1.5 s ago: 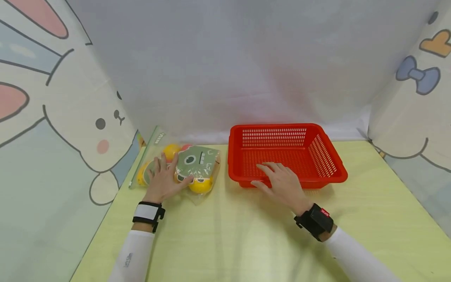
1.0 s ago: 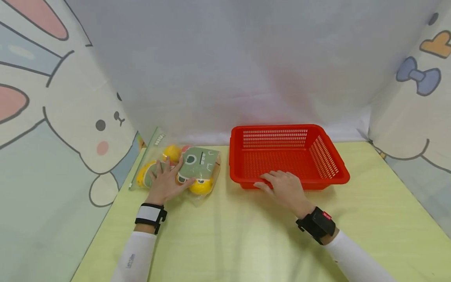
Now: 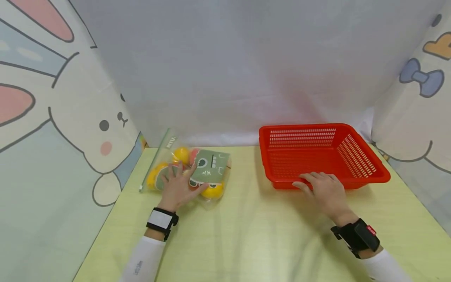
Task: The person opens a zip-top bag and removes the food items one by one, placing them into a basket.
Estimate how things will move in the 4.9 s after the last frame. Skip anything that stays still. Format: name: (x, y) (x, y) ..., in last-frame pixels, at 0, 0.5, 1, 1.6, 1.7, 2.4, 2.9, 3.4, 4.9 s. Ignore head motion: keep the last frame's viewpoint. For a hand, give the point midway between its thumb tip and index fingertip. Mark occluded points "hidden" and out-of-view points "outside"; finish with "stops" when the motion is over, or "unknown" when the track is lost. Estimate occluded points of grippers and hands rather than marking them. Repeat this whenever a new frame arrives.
red plastic basket: (319, 156) (333, 156) (332, 155) stops
clear zip-top bag with green cartoon print: (189, 171) (198, 173) (204, 174) (208, 173) (209, 173) (210, 174) (211, 172) (212, 172) (217, 180)
oblong yellow mango: (157, 176) (166, 178) (171, 178) (176, 174) (176, 174) (183, 171) (183, 171) (186, 184) (199, 201)
yellow lemon: (181, 156) (189, 158) (195, 159) (200, 157) (200, 157) (201, 157) (202, 157) (198, 161) (195, 171)
left hand: (205, 174) (216, 176) (223, 179) (228, 179) (228, 179) (193, 169) (192, 168) (193, 181) (202, 177)
right hand: (301, 181) (317, 181) (318, 182) (318, 182) (318, 182) (248, 178) (225, 192) (241, 182) (229, 175)

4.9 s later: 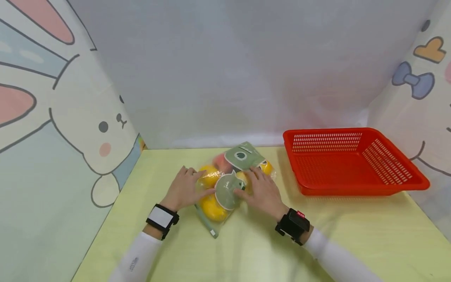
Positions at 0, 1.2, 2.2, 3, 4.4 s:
clear zip-top bag with green cartoon print: (231, 185) (235, 185) (235, 181) (244, 180) (234, 184)
oblong yellow mango: (214, 208) (249, 209) (248, 205) (263, 182) (245, 185)
yellow lemon: (209, 176) (218, 194) (221, 194) (229, 188) hidden
red pomegranate: hidden (240, 189) (240, 189) hidden (256, 197)
left hand: (214, 181) (222, 210) (216, 210) (219, 184) (250, 185)
right hand: (243, 180) (259, 192) (265, 216) (283, 178) (265, 178)

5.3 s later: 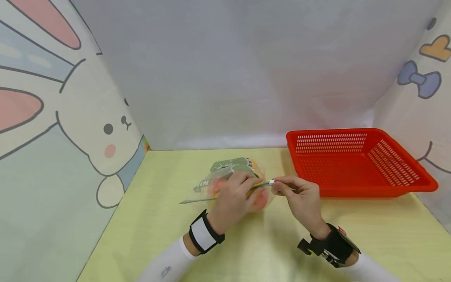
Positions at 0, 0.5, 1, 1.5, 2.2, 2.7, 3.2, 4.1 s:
clear zip-top bag with green cartoon print: (234, 185) (234, 184) (237, 184) (240, 184) (248, 183) (249, 182) (250, 181) (253, 187)
oblong yellow mango: (246, 192) (228, 197) (252, 195) (250, 189) (252, 183) (255, 182) (257, 180) (266, 193)
yellow lemon: hidden hidden hidden hidden (235, 199) (236, 198) (238, 196) (246, 204)
red pomegranate: (258, 199) (259, 199) (261, 195) (262, 192) (265, 190) (267, 189) (268, 187) (264, 181)
left hand: (266, 185) (277, 185) (268, 183) (255, 184) (231, 183) (215, 185) (207, 185) (244, 180)
right hand: (278, 182) (279, 182) (286, 178) (289, 175) (300, 169) (303, 167) (307, 163) (303, 165)

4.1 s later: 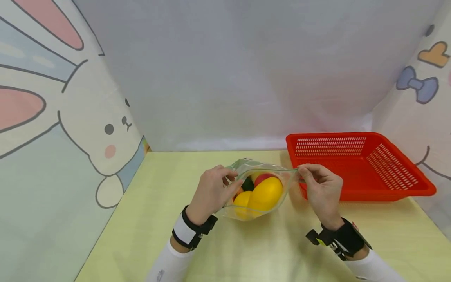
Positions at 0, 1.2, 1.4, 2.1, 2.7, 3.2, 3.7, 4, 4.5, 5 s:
clear zip-top bag with green cartoon print: (253, 189) (254, 200) (254, 200) (252, 198) (254, 197) stops
oblong yellow mango: (266, 195) (263, 221) (263, 221) (261, 220) (274, 196) (302, 154) (310, 158) stops
red pomegranate: (264, 183) (263, 202) stops
right hand: (303, 168) (276, 213) (258, 224) (261, 221) (277, 198) (306, 157) (309, 157) (310, 160) (303, 154) (280, 168)

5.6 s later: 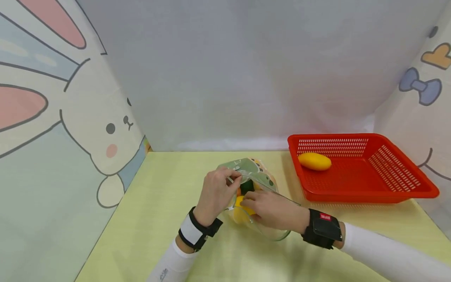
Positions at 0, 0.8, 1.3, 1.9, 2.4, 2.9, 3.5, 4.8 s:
yellow lemon: (242, 210) (242, 211) (257, 207) (309, 163) (340, 151) (343, 158) stops
right hand: (250, 210) (242, 207) (257, 211) (308, 169) (337, 154) (340, 159) (338, 157) (266, 217)

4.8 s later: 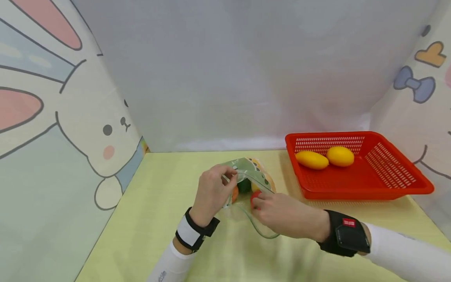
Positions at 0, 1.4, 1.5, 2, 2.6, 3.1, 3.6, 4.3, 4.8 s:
red pomegranate: (261, 203) (260, 209) (261, 211) (288, 183) (346, 148) (364, 153) (361, 157) (362, 158) (363, 160)
right hand: (264, 216) (261, 208) (262, 211) (288, 189) (344, 148) (363, 152) (355, 150) (328, 141) (267, 197)

